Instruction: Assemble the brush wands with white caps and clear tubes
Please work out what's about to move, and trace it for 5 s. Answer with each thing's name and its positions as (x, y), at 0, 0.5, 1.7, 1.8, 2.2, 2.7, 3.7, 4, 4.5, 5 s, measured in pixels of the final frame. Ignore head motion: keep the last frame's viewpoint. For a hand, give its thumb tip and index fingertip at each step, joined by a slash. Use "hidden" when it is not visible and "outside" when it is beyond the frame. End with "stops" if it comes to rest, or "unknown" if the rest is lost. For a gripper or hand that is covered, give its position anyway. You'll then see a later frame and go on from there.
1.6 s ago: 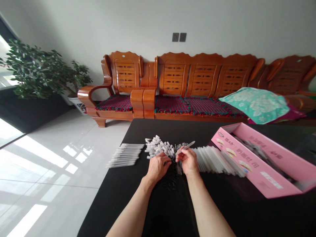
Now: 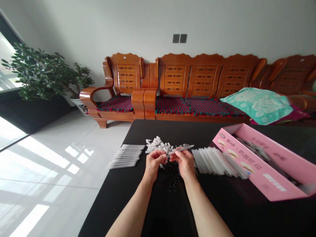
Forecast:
left hand: (167, 155)/(165, 154) (167, 155)/(166, 155) (165, 152)/(166, 159) (166, 152)/(166, 160) (169, 154)/(166, 156) (168, 154)/(166, 155) (164, 150)/(166, 157) (165, 152)/(166, 157) (168, 154)/(167, 161) (169, 155)/(166, 161)

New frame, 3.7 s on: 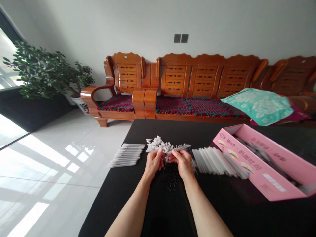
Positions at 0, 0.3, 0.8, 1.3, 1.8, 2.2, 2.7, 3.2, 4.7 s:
translucent white pen tube: (179, 149) (179, 149) (178, 148) (178, 148) (178, 149) (182, 148) (173, 146) (164, 151) (161, 152)
left hand: (164, 150)/(166, 156) (166, 151)/(166, 156) (168, 153)/(167, 161) (170, 155)/(167, 160) (170, 155)/(167, 161) (157, 148)/(157, 147) (161, 153)/(163, 151) (154, 146)/(155, 144) (155, 145)/(158, 147)
right hand: (174, 150)/(173, 151) (174, 150)/(173, 151) (174, 150)/(173, 152) (174, 150)/(173, 153) (174, 150)/(173, 153) (177, 150)/(177, 152) (173, 151)/(174, 154) (171, 153)/(168, 156) (166, 157)/(169, 165)

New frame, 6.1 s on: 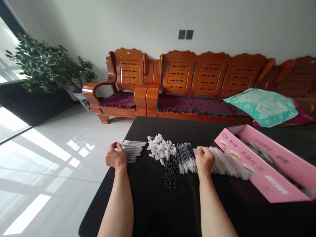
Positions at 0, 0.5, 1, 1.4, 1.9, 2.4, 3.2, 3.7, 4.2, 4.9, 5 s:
translucent white pen tube: hidden hidden hidden (196, 157) (197, 154) (195, 150) (193, 150) (180, 152) (191, 149) (188, 149) (184, 150)
left hand: (119, 144)/(117, 143) (119, 145)/(117, 143) (119, 146)/(118, 144) (124, 143)/(123, 139) (155, 146)/(156, 143) (173, 157)/(174, 155) (172, 155)/(174, 155) (172, 153)/(173, 156) (175, 157)/(178, 160) (174, 154)/(177, 154) (169, 147)/(174, 149)
right hand: (199, 148)/(196, 148) (206, 156)/(204, 156) (197, 156)/(199, 158) (196, 156)/(198, 158) (198, 155)/(198, 158) (196, 150)/(195, 150) (189, 153)/(190, 156) (175, 156)/(177, 161) (192, 143)/(183, 150) (184, 145)/(181, 151) (179, 147)/(176, 152)

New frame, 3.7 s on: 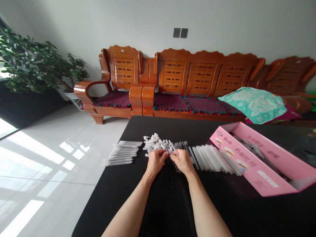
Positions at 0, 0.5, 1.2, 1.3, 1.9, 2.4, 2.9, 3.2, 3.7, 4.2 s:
translucent white pen tube: (176, 151) (187, 147) (184, 147) (180, 149) (180, 150) (184, 149) (182, 148) (180, 149) stops
left hand: (168, 152)/(169, 155) (171, 157)/(174, 160) (170, 153)/(173, 154) (165, 147)/(170, 148) (148, 141)/(153, 137) (162, 159)/(164, 158) (162, 150)/(163, 149) (164, 152)/(164, 150) stops
right hand: (171, 155)/(173, 160) (187, 142)/(179, 149) (180, 144)/(177, 150) (175, 146)/(172, 151) (177, 146)/(173, 149) (183, 144)/(178, 148) (179, 145)/(174, 149) (175, 147)/(171, 149) stops

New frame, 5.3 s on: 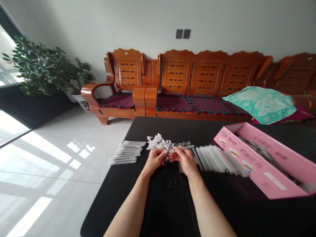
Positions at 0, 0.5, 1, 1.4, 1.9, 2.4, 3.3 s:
translucent white pen tube: (182, 149) (182, 149) (182, 149) (181, 149) (181, 149) (181, 149) (188, 147)
left hand: (168, 151)/(167, 158) (169, 152)/(167, 157) (170, 153)/(167, 153) (170, 154)/(167, 154) (170, 154)/(167, 155) (171, 155)/(168, 157) (168, 159)/(171, 154)
right hand: (177, 148)/(173, 150) (176, 147)/(173, 150) (176, 148)/(173, 151) (176, 148)/(173, 151) (176, 147)/(173, 152) (176, 147)/(173, 152) (184, 143)/(181, 149)

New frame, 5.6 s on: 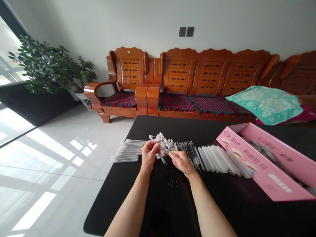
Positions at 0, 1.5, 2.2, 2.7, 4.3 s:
translucent white pen tube: (165, 151) (123, 158) (126, 165) stops
left hand: (159, 144)/(158, 144) (117, 145)/(116, 145) (120, 144)/(114, 141) (126, 141)/(123, 137) (160, 148)/(161, 142)
right hand: (170, 152)/(168, 157) (176, 149)/(173, 149) (176, 148)/(173, 150) (177, 148)/(174, 150) (198, 148)/(195, 150)

